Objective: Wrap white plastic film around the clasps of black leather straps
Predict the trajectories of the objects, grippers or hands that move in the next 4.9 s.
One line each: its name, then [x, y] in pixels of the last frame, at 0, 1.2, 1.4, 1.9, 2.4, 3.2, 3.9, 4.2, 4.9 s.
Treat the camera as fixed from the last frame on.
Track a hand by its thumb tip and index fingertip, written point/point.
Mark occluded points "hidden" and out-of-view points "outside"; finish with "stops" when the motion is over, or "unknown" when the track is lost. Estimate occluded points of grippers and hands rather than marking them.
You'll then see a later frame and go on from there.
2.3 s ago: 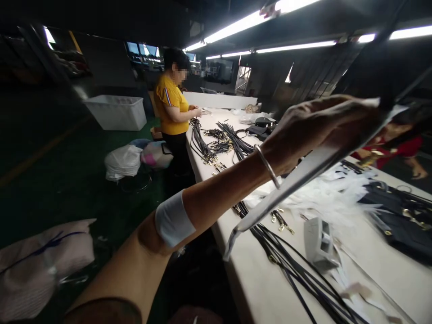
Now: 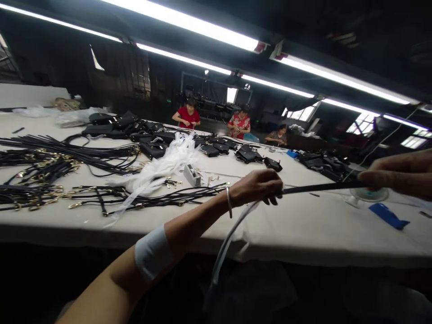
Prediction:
black leather strap with gold clasps: [311, 188] [268, 203] [269, 210] [289, 215] [277, 216] [253, 237] [249, 227] [236, 227] [226, 198]
white plastic film sleeve: [240, 221] [229, 226] [225, 232] [286, 218] [274, 218] [244, 239] [246, 228] [235, 225] [225, 199]
left hand: [293, 179]/[281, 186] [263, 206]/[264, 211] [264, 209]/[264, 211] [282, 256]/[276, 254] [266, 236]/[267, 248] [250, 232]/[247, 240] [234, 229]/[231, 227] [228, 219]/[224, 236] [204, 213]/[211, 225]

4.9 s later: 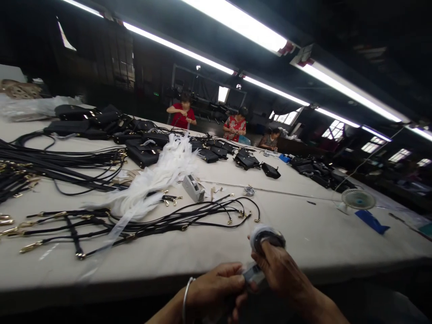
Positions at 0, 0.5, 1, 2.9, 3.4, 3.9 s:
black leather strap with gold clasps: [265, 243] [240, 276] [245, 256] hidden hidden [210, 234]
white plastic film sleeve: [264, 243] [240, 276] [245, 255] hidden hidden [210, 234]
left hand: [248, 277]/[254, 289] [231, 284]/[230, 285] [242, 252]/[236, 252] unknown
right hand: [255, 253]/[253, 250] [230, 288]/[243, 296] [247, 241]/[247, 262] [211, 207]/[208, 209] [210, 202]/[212, 204] [223, 193]/[223, 197]

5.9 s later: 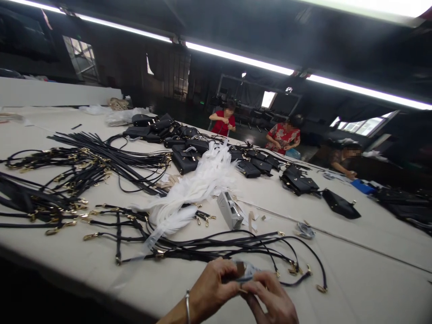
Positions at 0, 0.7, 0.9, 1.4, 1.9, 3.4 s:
black leather strap with gold clasps: [247, 274] [242, 284] [252, 299] [259, 299] [265, 297] [226, 234]
white plastic film sleeve: [248, 273] [242, 284] [252, 299] [259, 299] [265, 297] [227, 233]
small brown paper strip: [240, 268] [245, 286] [252, 299] [260, 295] [259, 280] [223, 233]
left hand: [245, 289]/[244, 290] [246, 297]/[244, 290] [250, 309]/[252, 298] [253, 301]/[254, 294] [256, 284]/[254, 281] [223, 237]/[221, 238]

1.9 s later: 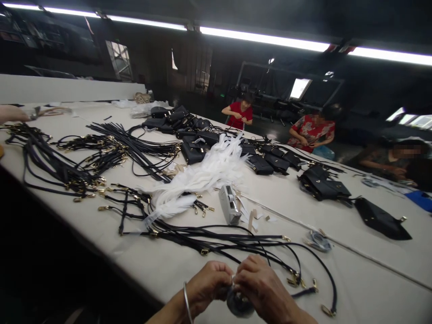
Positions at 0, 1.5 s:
black leather strap with gold clasps: [240, 300] [213, 227]
white plastic film sleeve: [240, 300] [214, 226]
small brown paper strip: [234, 281] [206, 227]
left hand: [232, 284]/[233, 281] [207, 230]/[207, 230]
right hand: [236, 286]/[235, 290] [241, 220]/[244, 228]

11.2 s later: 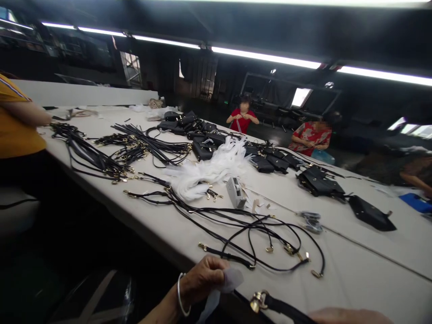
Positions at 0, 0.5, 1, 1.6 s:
black leather strap with gold clasps: hidden hidden [235, 267] [241, 250]
white plastic film sleeve: [224, 284] [205, 268] [212, 262] [221, 251]
left hand: [227, 275]/[227, 284] [205, 264]/[213, 268] [211, 265]/[220, 263] [215, 255]/[221, 250]

